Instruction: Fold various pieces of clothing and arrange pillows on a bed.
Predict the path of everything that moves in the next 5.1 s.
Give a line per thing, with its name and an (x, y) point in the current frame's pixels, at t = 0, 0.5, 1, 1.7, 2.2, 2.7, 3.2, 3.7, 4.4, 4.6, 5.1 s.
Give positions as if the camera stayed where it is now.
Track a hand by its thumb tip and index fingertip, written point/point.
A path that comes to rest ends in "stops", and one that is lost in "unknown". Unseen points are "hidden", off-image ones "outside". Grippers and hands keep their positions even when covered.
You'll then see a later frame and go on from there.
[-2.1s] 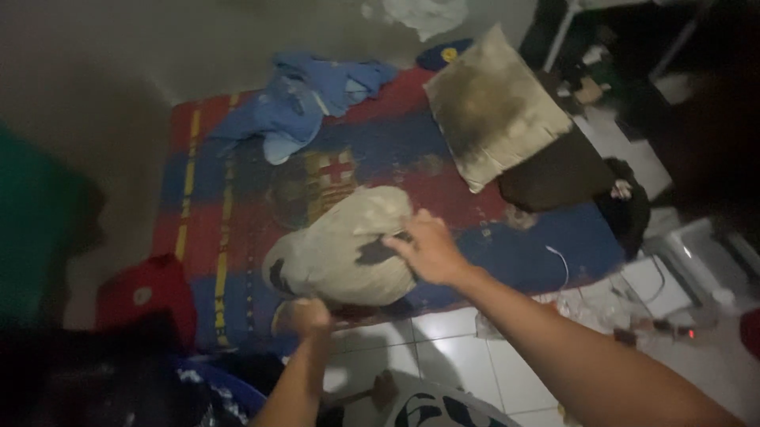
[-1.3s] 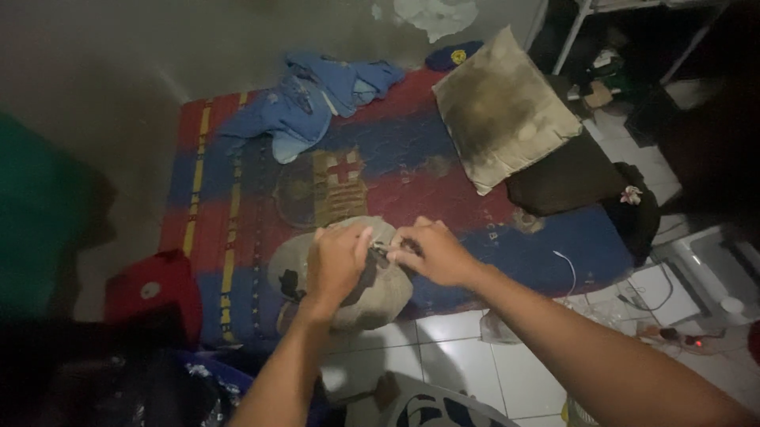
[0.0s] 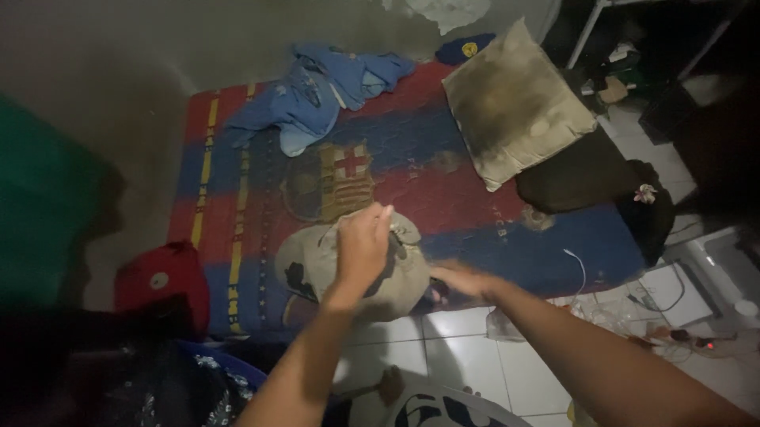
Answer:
long beige bolster pillow: (362, 267) (365, 209) (414, 229) (392, 218) (416, 196) (381, 208) (353, 227) (364, 241) (368, 243) (366, 246) (358, 248)
left hand: (388, 209)/(381, 222) (263, 112)/(284, 135) (241, 200)/(242, 204) (399, 209)/(352, 164) (377, 210)/(375, 194) (337, 211)/(342, 184) (316, 226)/(317, 212) (334, 234)/(331, 233) (334, 239)/(335, 232) (334, 234)/(338, 227) (340, 237)/(340, 230)
right hand: (426, 263)/(427, 286) (457, 243)/(438, 303) (472, 226)/(463, 240) (380, 254)/(381, 239) (433, 247)/(434, 257) (575, 193)/(534, 195) (503, 233)/(512, 247) (528, 266)/(524, 293) (521, 269)/(512, 303) (507, 278)/(507, 301) (508, 293)/(506, 314)

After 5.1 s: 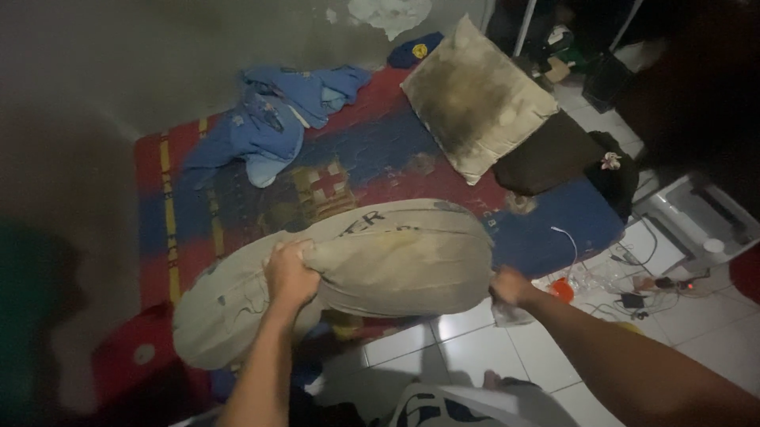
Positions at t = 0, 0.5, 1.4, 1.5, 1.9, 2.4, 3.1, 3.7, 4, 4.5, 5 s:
long beige bolster pillow: (338, 267) (345, 265) (350, 224) (344, 231) (346, 225) (350, 201) stops
left hand: (317, 259)/(315, 252) (320, 262)/(319, 247) (322, 227)/(324, 221) (324, 229)/(327, 225) (331, 234)/(332, 219) (346, 212)/(339, 201) (295, 227)/(292, 229) (267, 248)/(272, 258) (288, 247)/(293, 251) (350, 181)/(352, 182) (391, 61)/(384, 54)
right hand: (486, 276)/(489, 296) (486, 274)/(497, 297) (497, 236)/(501, 253) (500, 248)/(504, 255) (504, 241)/(501, 262) (498, 208)/(503, 216) (475, 236)/(474, 249) (469, 246)/(466, 255) (477, 238)/(475, 248) (537, 198)/(536, 202) (541, 86)/(541, 85)

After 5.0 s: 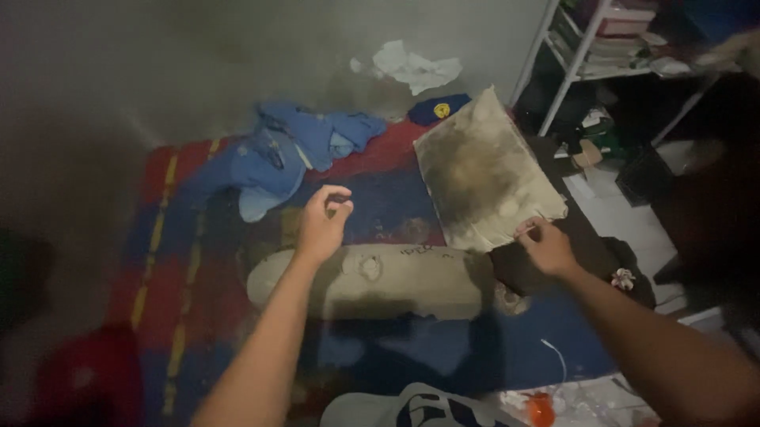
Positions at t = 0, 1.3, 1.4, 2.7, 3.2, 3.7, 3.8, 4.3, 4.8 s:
stained beige rectangular pillow: (482, 173) (482, 173) (482, 173) (496, 161) (481, 148) (513, 175) (507, 180) (421, 164) (388, 121)
left hand: (350, 206)/(346, 197) (406, 51)/(408, 43) (403, 45)/(406, 36) (388, 37)/(393, 30) (407, 51)/(410, 47) (435, 124)/(436, 98) (442, 144)/(435, 94) (412, 129)/(405, 115) (346, 98)/(365, 84)
right hand: (519, 235)/(521, 231) (522, 175)/(526, 183) (523, 169)/(526, 178) (532, 182)/(532, 191) (521, 155)/(528, 156) (505, 93)/(511, 86) (494, 100)/(503, 93) (446, 103)/(463, 69) (497, 121)/(494, 120)

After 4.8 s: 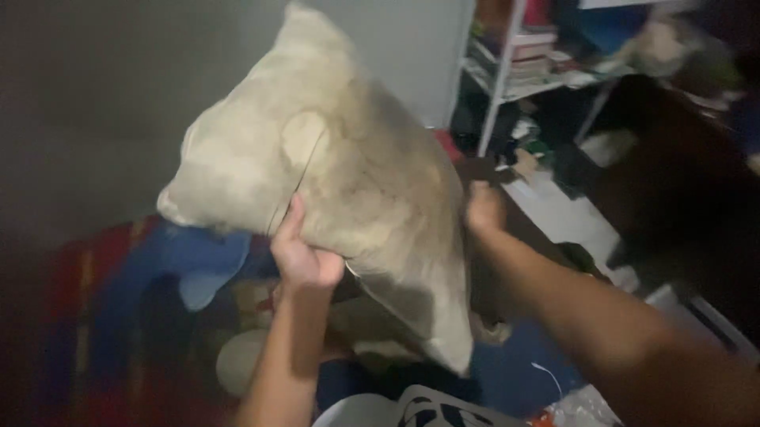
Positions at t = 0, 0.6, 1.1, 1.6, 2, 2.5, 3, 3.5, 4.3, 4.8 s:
stained beige rectangular pillow: (338, 184) (336, 211) (318, 246) (335, 229) (423, 229) (408, 235) (341, 251) (342, 228) (334, 244) (332, 252)
left hand: (297, 197)/(315, 169) (305, 225)/(316, 204) (290, 214)/(294, 201) (299, 223)/(273, 220) (315, 228)/(258, 193) (321, 265)/(264, 221) (308, 235)/(283, 231) (289, 223)/(292, 216) (269, 249)/(289, 238) (265, 270)/(252, 234)
right hand: (468, 172)/(460, 169) (421, 181)/(439, 170) (364, 289)/(376, 218) (404, 223)/(395, 208) (439, 170)/(431, 177) (438, 192)/(434, 197) (396, 169)/(396, 132) (399, 163)/(407, 150) (393, 164)/(404, 140) (370, 181)/(371, 154)

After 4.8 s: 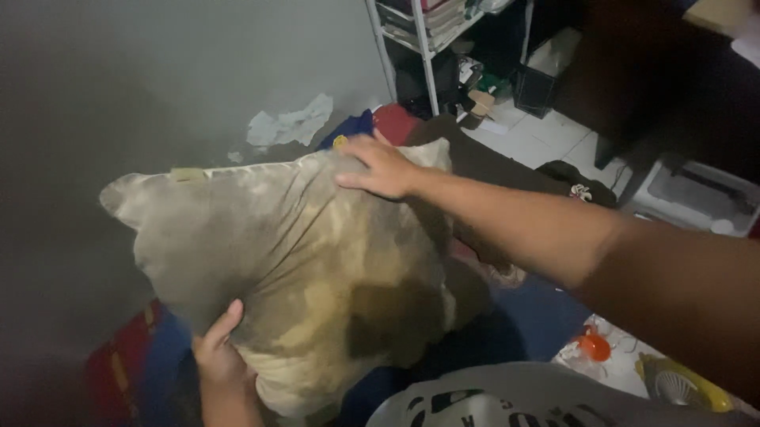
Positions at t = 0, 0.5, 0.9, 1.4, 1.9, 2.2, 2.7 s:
stained beige rectangular pillow: (309, 267) (352, 265) (394, 260) (400, 269) (362, 242) (368, 224) (370, 180)
left hand: (243, 302)/(222, 266) (282, 290)/(244, 269) (347, 292)/(303, 240) (331, 311)/(322, 296) (297, 309)/(283, 296) (265, 279)/(275, 286) (290, 273)/(311, 269)
right hand: (334, 181)/(329, 151) (366, 197)/(398, 201) (368, 236)/(405, 232) (374, 289)/(369, 250) (381, 224)/(374, 209) (397, 200)/(386, 184) (414, 159)/(412, 150)

